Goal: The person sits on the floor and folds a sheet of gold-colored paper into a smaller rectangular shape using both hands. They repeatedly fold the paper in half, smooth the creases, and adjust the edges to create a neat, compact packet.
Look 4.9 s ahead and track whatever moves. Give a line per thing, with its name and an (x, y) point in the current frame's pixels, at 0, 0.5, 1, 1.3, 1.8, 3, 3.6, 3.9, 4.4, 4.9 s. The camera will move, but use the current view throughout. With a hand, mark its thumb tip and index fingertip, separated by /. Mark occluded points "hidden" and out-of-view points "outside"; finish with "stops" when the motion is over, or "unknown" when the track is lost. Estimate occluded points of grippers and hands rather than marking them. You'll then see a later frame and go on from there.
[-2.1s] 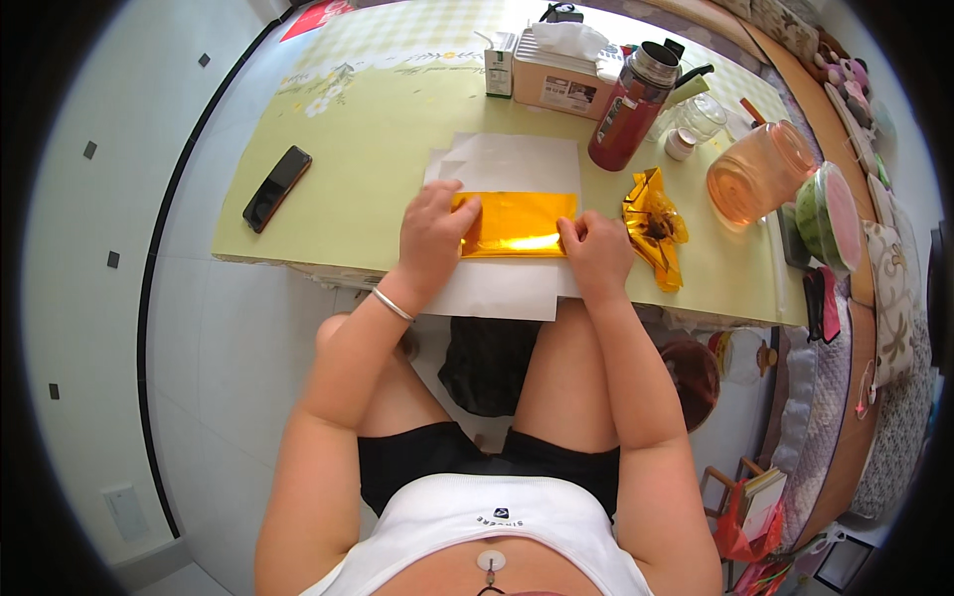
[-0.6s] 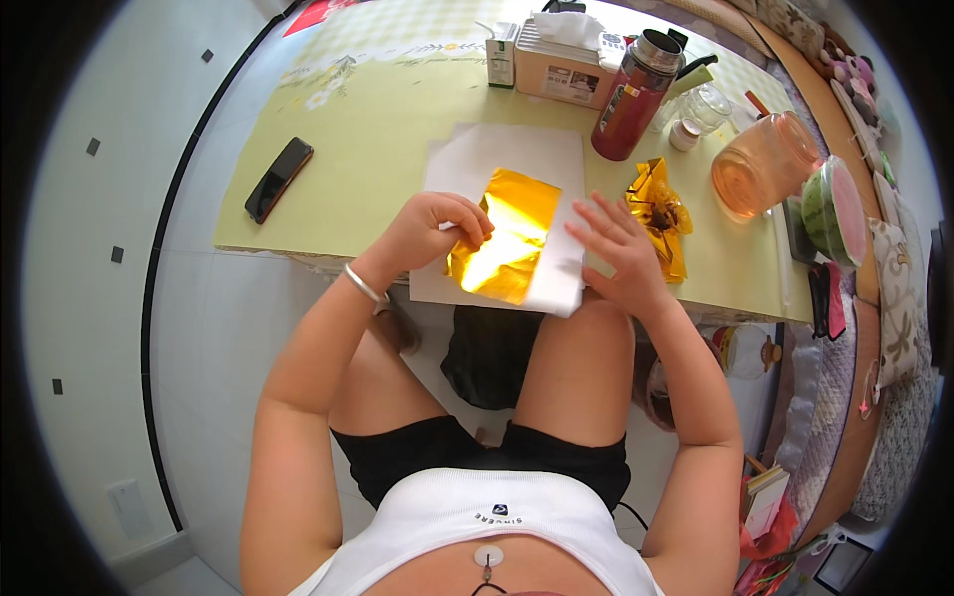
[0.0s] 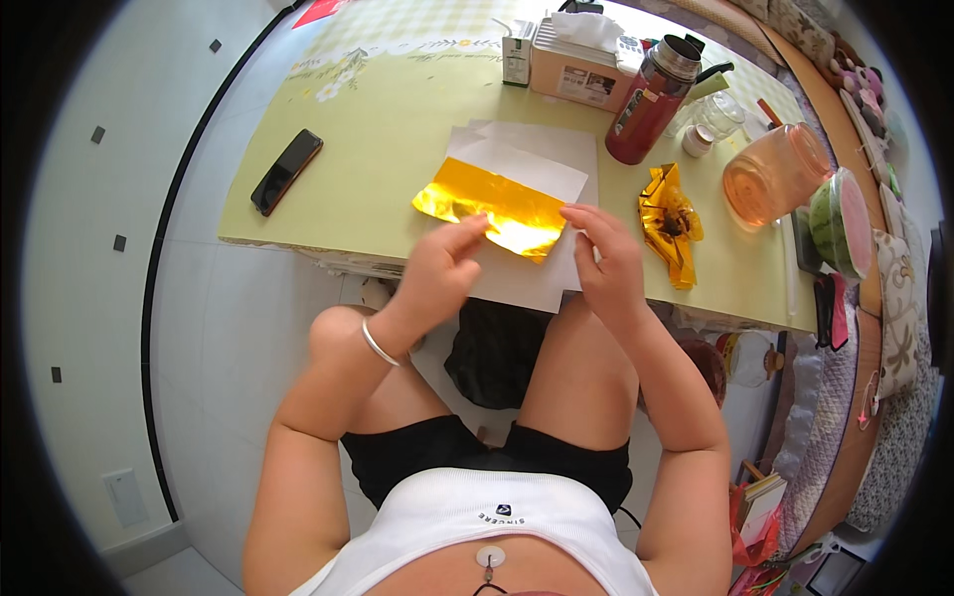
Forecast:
gold foil paper sheet: (493, 207) (503, 243) (515, 220) (511, 219) (510, 251) (523, 261) (519, 266) (517, 266) (530, 267) (505, 262)
left hand: (467, 257)/(489, 221) (453, 241)/(453, 211) (452, 200)/(455, 198) (454, 193)/(458, 193) (452, 230)/(445, 238) (468, 260)/(458, 252) (465, 256)/(448, 254) (463, 258)/(452, 245) (478, 264)/(519, 264) (413, 261)/(455, 238)
right hand: (575, 237)/(567, 211) (557, 242)/(564, 195) (577, 209)/(575, 215) (577, 201)/(572, 211) (581, 241)/(585, 251) (585, 259)/(597, 269) (585, 272)/(596, 281) (581, 272)/(594, 283) (586, 266)/(602, 241) (557, 315)/(561, 261)

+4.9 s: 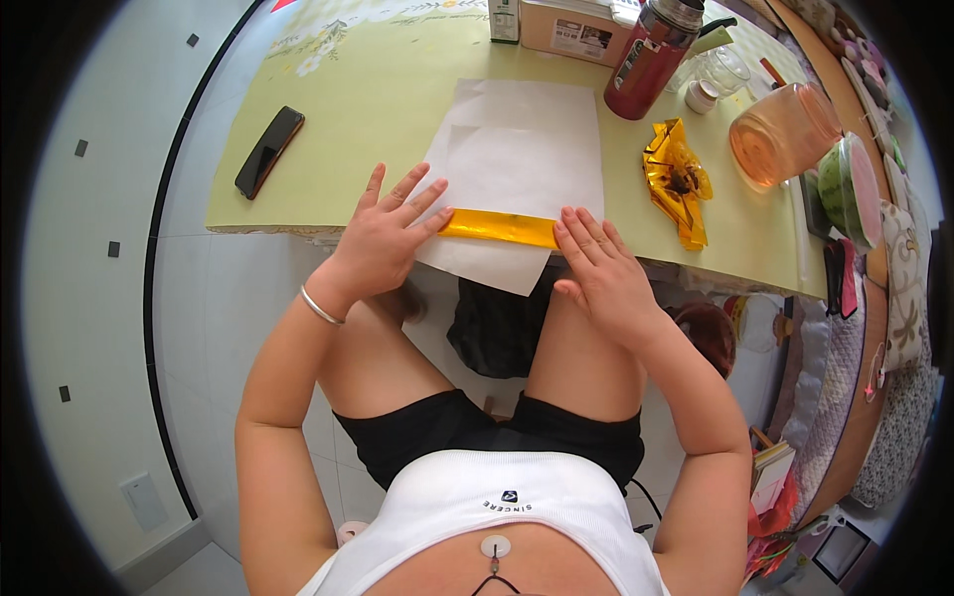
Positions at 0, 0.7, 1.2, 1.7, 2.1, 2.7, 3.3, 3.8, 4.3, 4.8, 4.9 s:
gold foil paper sheet: (502, 226) (512, 226) (523, 215) (539, 199) (508, 211) (514, 196) (526, 202) (524, 195) stops
left hand: (404, 233)/(447, 204) (476, 241)/(477, 210) (489, 228)/(498, 219) (456, 196)/(474, 183) (471, 172)/(504, 171) (468, 240)/(466, 237) (467, 211)/(452, 215) (499, 217)/(499, 168) (536, 277)/(522, 198) (531, 279)/(522, 196) (529, 280)/(520, 197)
right hand: (560, 281)/(562, 223) (581, 250)/(567, 226) (551, 230)/(547, 208) (585, 227)/(583, 179) (563, 233)/(555, 219) (555, 245)/(561, 239) (575, 190)/(588, 195) (564, 180)/(579, 184) (579, 182)/(594, 185) (579, 179)/(583, 174) (577, 180)/(586, 177)

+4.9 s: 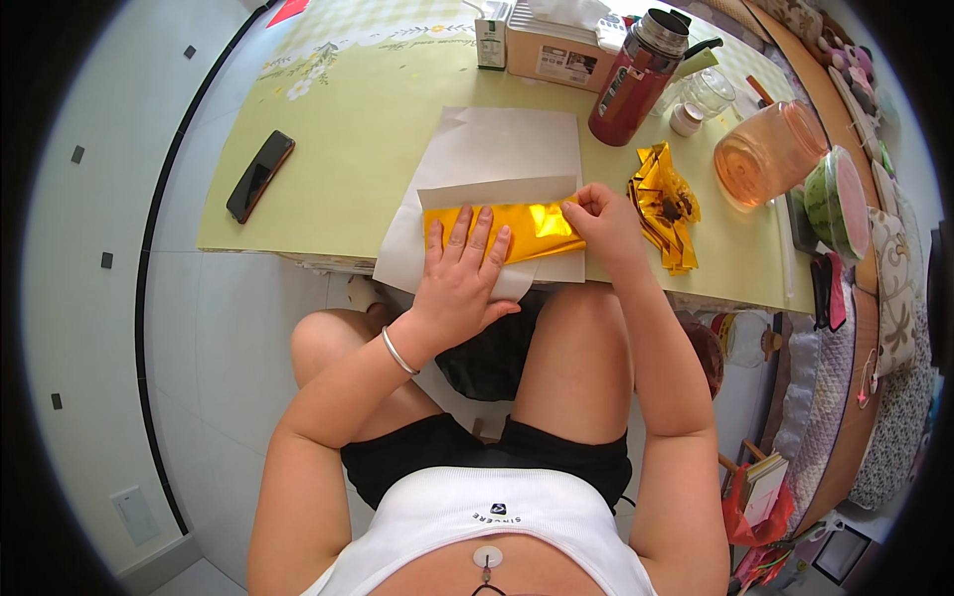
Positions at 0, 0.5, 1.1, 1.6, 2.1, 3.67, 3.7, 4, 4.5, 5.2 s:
gold foil paper sheet: (507, 222) (501, 223) (496, 225) (498, 230) (504, 204) (481, 199) (481, 200) (490, 236) stops
left hand: (514, 307)/(505, 226) (509, 309)/(509, 232) (508, 309)/(512, 236) (467, 296)/(471, 244) (471, 236)/(480, 226) (457, 242)/(452, 228) (450, 242)/(449, 223) (431, 257)/(462, 236) (460, 280)/(473, 267) (459, 239)/(458, 205)
right hand: (562, 207)/(570, 204) (559, 212)/(574, 194) (548, 218)/(571, 175) (560, 281)/(560, 234) (549, 251)/(549, 248) (495, 304)/(487, 240) (497, 305)/(486, 243) (541, 289)/(524, 262) (523, 261)/(532, 255) (496, 259)/(511, 255)

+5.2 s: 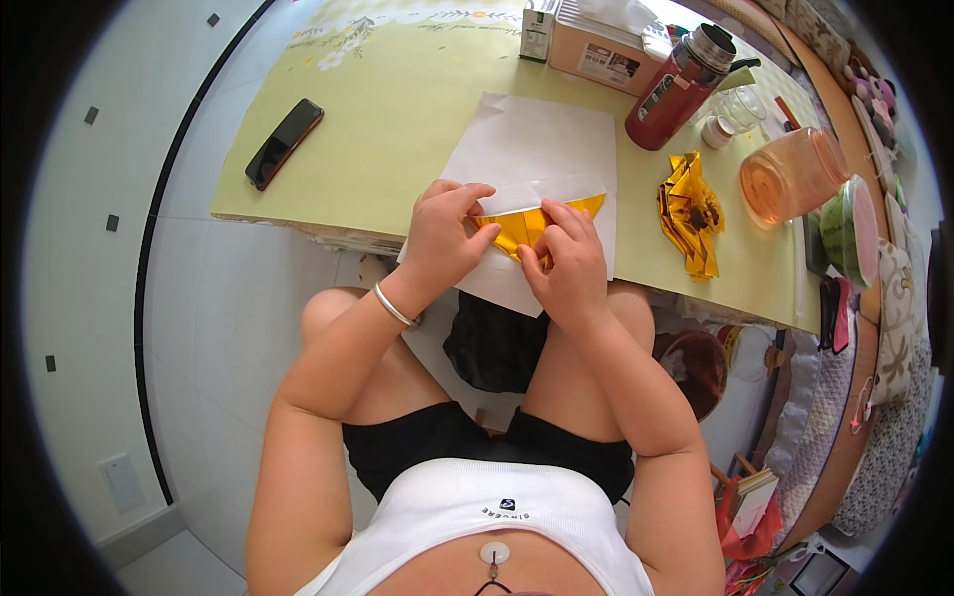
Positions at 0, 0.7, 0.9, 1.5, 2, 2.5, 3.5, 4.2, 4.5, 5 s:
gold foil paper sheet: (522, 226) (516, 228) (523, 228) (540, 233) (540, 238) (542, 221) (586, 237) (677, 239) (675, 228) (703, 213)
small crumpled yellow-brown wrapper: (701, 215) (701, 215) (701, 215) (701, 215) (701, 215) (701, 215) (701, 215) (701, 215) (699, 210) (731, 219)
left hand: (488, 225)/(491, 190) (485, 224)/(483, 199) (485, 229)/(497, 203) (505, 221)/(498, 188) (501, 239)/(508, 218) (478, 220)/(486, 201) (486, 224)/(491, 216) (610, 167)/(619, 155) (628, 171)/(631, 141) (680, 161)/(680, 145)
right hand: (524, 248)/(540, 246) (522, 246)/(515, 211) (523, 244)/(516, 211) (582, 194)/(554, 152) (560, 230)/(540, 207) (596, 227)/(589, 196) (624, 264)/(619, 250) (691, 278)/(702, 268) (708, 237)/(721, 226) (748, 222)/(744, 225)

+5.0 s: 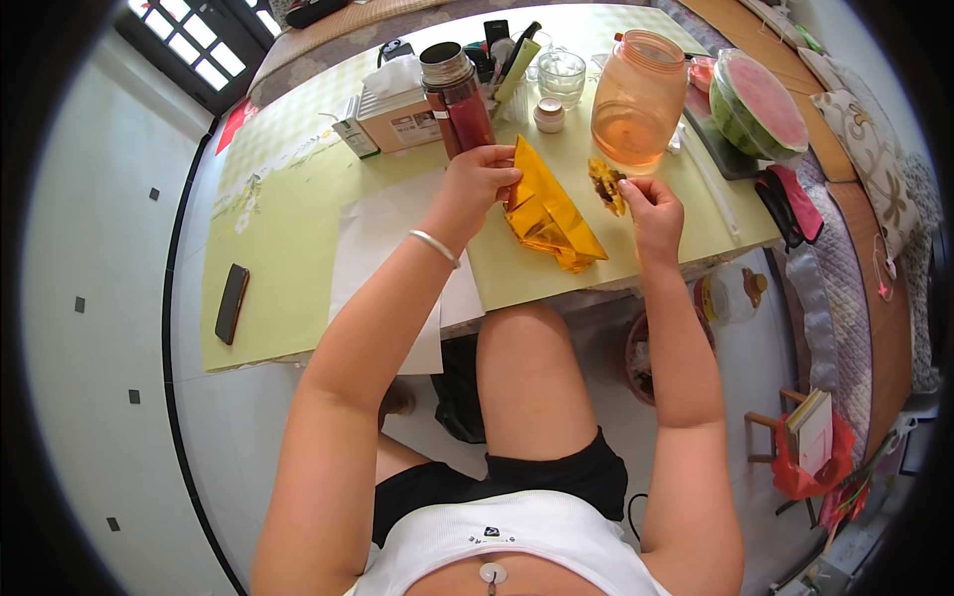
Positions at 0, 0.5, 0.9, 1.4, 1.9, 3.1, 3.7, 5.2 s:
gold foil paper sheet: (550, 206) (551, 213) (534, 201) (519, 217) stops
gold foil paper sheet: (376, 273) (376, 273) (376, 273) (376, 273) (352, 310) (372, 280) (375, 279) (367, 293)
small crumpled yellow-brown wrapper: (607, 186) (595, 203) (545, 208) (543, 209) (551, 208) stops
left hand: (517, 169)/(517, 152) (523, 171)/(520, 157) (513, 176)/(508, 164) (396, 320)/(384, 279) (361, 357)/(362, 320) (372, 297)/(352, 275) (367, 287)/(371, 256) (354, 286)/(357, 287)
right hand: (622, 179)/(622, 185) (602, 201)/(610, 198) (551, 213)/(557, 210) (537, 223)/(537, 189) (448, 317)/(405, 299) (462, 258)/(487, 265) (467, 255)/(484, 242) (460, 235)/(461, 244)

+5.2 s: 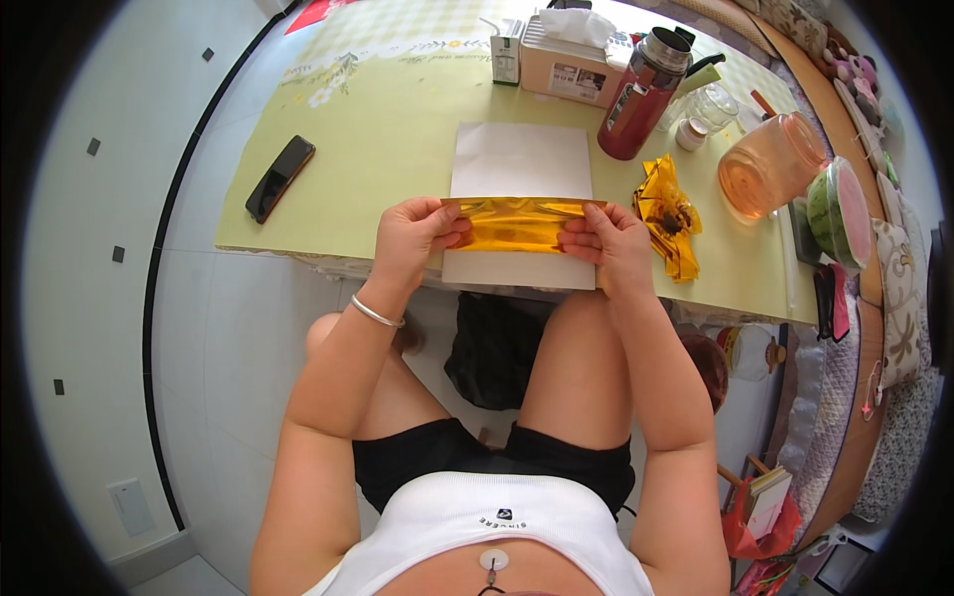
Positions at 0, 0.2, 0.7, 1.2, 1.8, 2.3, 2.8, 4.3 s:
left hand: (453, 208)/(456, 210) (453, 211)/(454, 222) (457, 224)/(447, 232) (451, 234)/(436, 245) (472, 247)/(514, 235) (470, 265)/(480, 235) (518, 253)/(515, 255) (473, 232)/(469, 229)
right hand: (588, 203)/(581, 212) (585, 216)/(582, 227) (580, 228)/(581, 238) (574, 243)/(590, 256) (520, 285)/(530, 230) (575, 265)/(572, 245) (570, 263)/(569, 234) (569, 218)/(579, 221)

